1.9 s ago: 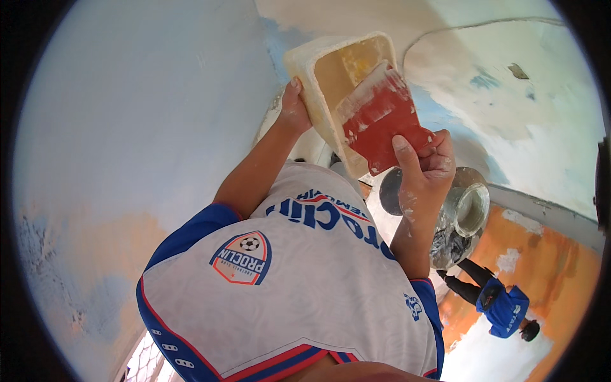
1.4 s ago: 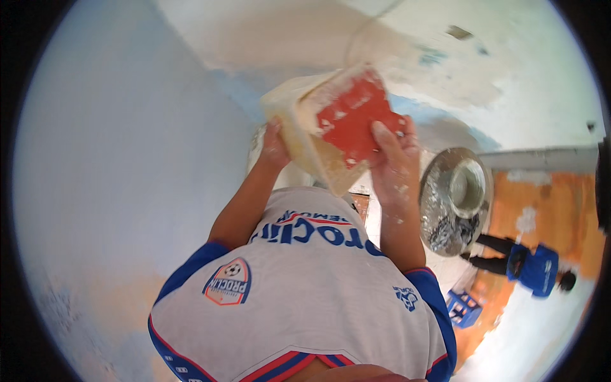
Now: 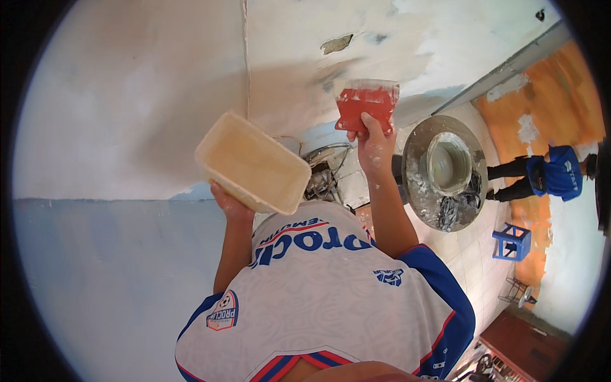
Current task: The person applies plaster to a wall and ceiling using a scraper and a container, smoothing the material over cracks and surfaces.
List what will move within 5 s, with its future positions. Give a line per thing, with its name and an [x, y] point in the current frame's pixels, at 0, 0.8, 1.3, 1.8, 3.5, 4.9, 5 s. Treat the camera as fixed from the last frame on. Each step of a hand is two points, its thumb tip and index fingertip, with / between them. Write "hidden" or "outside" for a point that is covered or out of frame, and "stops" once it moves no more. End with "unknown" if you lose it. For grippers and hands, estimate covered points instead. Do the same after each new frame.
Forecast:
cream plastic plaster container: [253, 164] [195, 207] [203, 212] [208, 216] [217, 207] [216, 201] [215, 201]
red plastic scraper: [367, 106] [325, 80] [296, 92] [281, 109] [297, 100] [321, 73] [303, 87]
left hand: [209, 180]/[222, 156] [166, 221]/[177, 199] [175, 222]/[187, 203] [178, 229]/[191, 207] [186, 220]/[200, 201] [185, 214]/[200, 195] [184, 214]/[199, 196]
right hand: [364, 115]/[365, 107] [312, 102]/[318, 104] [294, 111]/[300, 113] [285, 123]/[290, 127] [296, 123]/[301, 125] [303, 88]/[309, 93] [289, 103]/[296, 109]

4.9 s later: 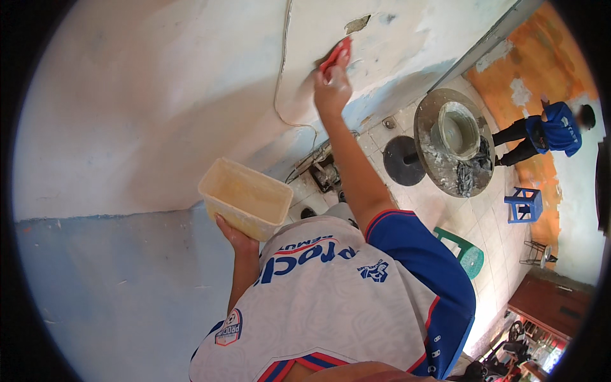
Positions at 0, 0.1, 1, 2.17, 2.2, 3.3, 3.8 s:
cream plastic plaster container: [245, 198] [245, 198] [250, 194] [263, 185] [264, 184] [285, 176] [281, 172]
red plastic scraper: [337, 55] [322, 71] [360, 51] [334, 92] [349, 89] [363, 62] [358, 37]
left hand: [215, 216]/[227, 195] [215, 216]/[226, 196] [219, 211]/[231, 192] [235, 204]/[242, 180] [236, 204]/[242, 180] [259, 198]/[262, 176] [253, 190]/[262, 168]
right hand: [321, 72]/[328, 76] [310, 87]/[318, 92] [348, 64]/[352, 63] [338, 100]/[340, 99] [346, 98]/[347, 98] [366, 73]/[366, 67] [342, 56]/[353, 64]

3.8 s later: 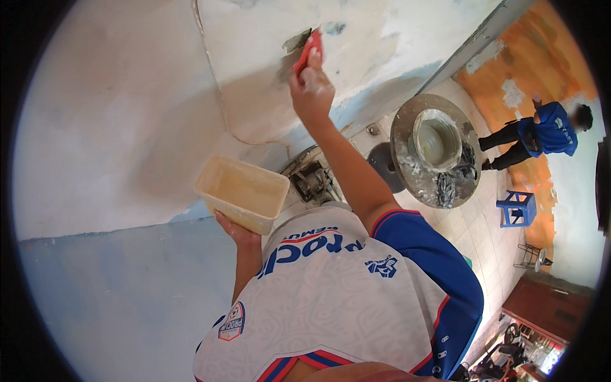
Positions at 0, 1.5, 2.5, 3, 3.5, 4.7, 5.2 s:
cream plastic plaster container: [242, 193] [240, 214] [239, 229] [242, 222] [244, 219] [271, 147] [298, 147]
red plastic scraper: [309, 52] [290, 96] [275, 105] [291, 100] [327, 89] [289, 144] [355, 96]
left hand: [214, 211]/[224, 188] [214, 231]/[224, 210] [215, 249]/[222, 227] [217, 243]/[225, 222] [218, 238]/[227, 218] [244, 170]/[252, 147] [274, 175]/[273, 149]
right hand: [293, 74]/[304, 82] [302, 111]/[299, 111] [278, 122]/[277, 116] [290, 116]/[291, 120] [321, 101]/[322, 109] [300, 149]/[293, 135] [371, 80]/[357, 68]

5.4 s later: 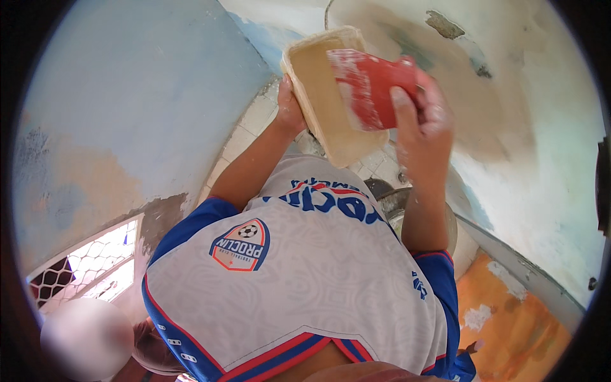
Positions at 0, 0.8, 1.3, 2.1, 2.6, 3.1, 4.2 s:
cream plastic plaster container: [329, 95] [302, 81] [317, 86] [312, 84] [245, 74] [260, 71] [246, 71]
red plastic scraper: [372, 89] [324, 80] [377, 95] [425, 99] [386, 51] [364, 30] [381, 129]
left hand: [283, 70]/[317, 59] [283, 58]/[303, 64] [295, 62]/[318, 72] [288, 61]/[310, 69] [216, 67]/[239, 62] [230, 61]/[254, 57] [232, 67]/[255, 66]
right hand: [404, 87]/[406, 69] [343, 72]/[344, 62] [395, 102]/[394, 95] [405, 90]/[402, 92] [361, 49]/[356, 56] [334, 34]/[338, 38] [379, 130]/[382, 132]

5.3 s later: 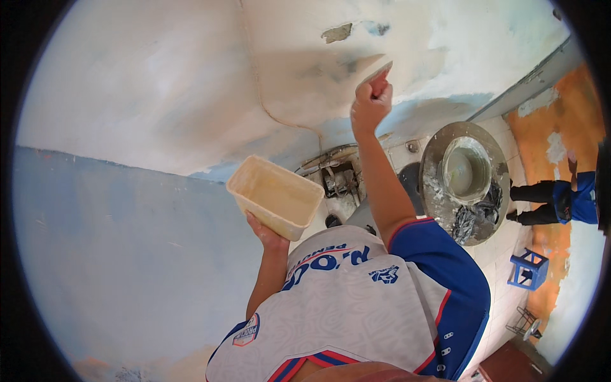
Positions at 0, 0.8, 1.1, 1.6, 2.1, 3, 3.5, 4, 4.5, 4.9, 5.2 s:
cream plastic plaster container: [274, 197] [264, 197] [260, 197] [259, 200] [248, 206] [249, 211] [248, 207] [250, 204] [255, 196] [254, 203] [255, 209]
red plastic scraper: [379, 78] [299, 92] [387, 59] [386, 59] [380, 69] [326, 94] [288, 116] [385, 69] [389, 81] [364, 76] [350, 93]
right hand: [364, 86]/[369, 88] [297, 111]/[299, 112] [362, 70]/[365, 76] [358, 72]/[362, 75] [359, 79]/[361, 88] [321, 113]/[322, 116] [296, 132]/[298, 132] [375, 85]/[376, 84] [383, 98]/[383, 98] [347, 89]/[352, 94] [340, 112]/[354, 92]

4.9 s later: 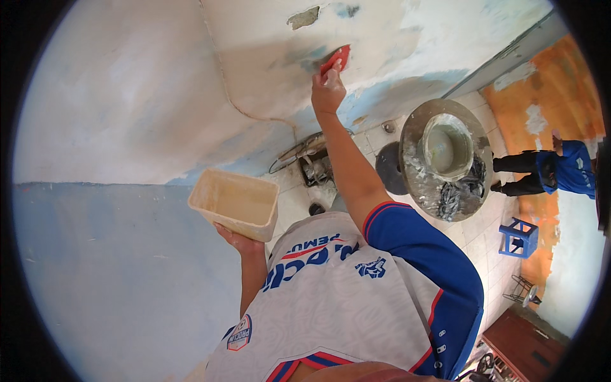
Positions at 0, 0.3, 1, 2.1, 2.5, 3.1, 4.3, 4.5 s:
cream plastic plaster container: [234, 203] [237, 209] [231, 213] [231, 214] [230, 214] [234, 196] [218, 206] [215, 202]
red plastic scraper: [335, 60] [322, 79] [363, 85] [340, 98] [316, 85] [284, 151] [213, 222] [214, 215]
right hand: [318, 75]/[324, 80] [313, 99]/[325, 78] [348, 97]/[360, 82] [335, 110]/[345, 97] [306, 93]/[320, 77] [309, 154]/[315, 118] [229, 211]/[212, 204] [234, 209]/[217, 194]

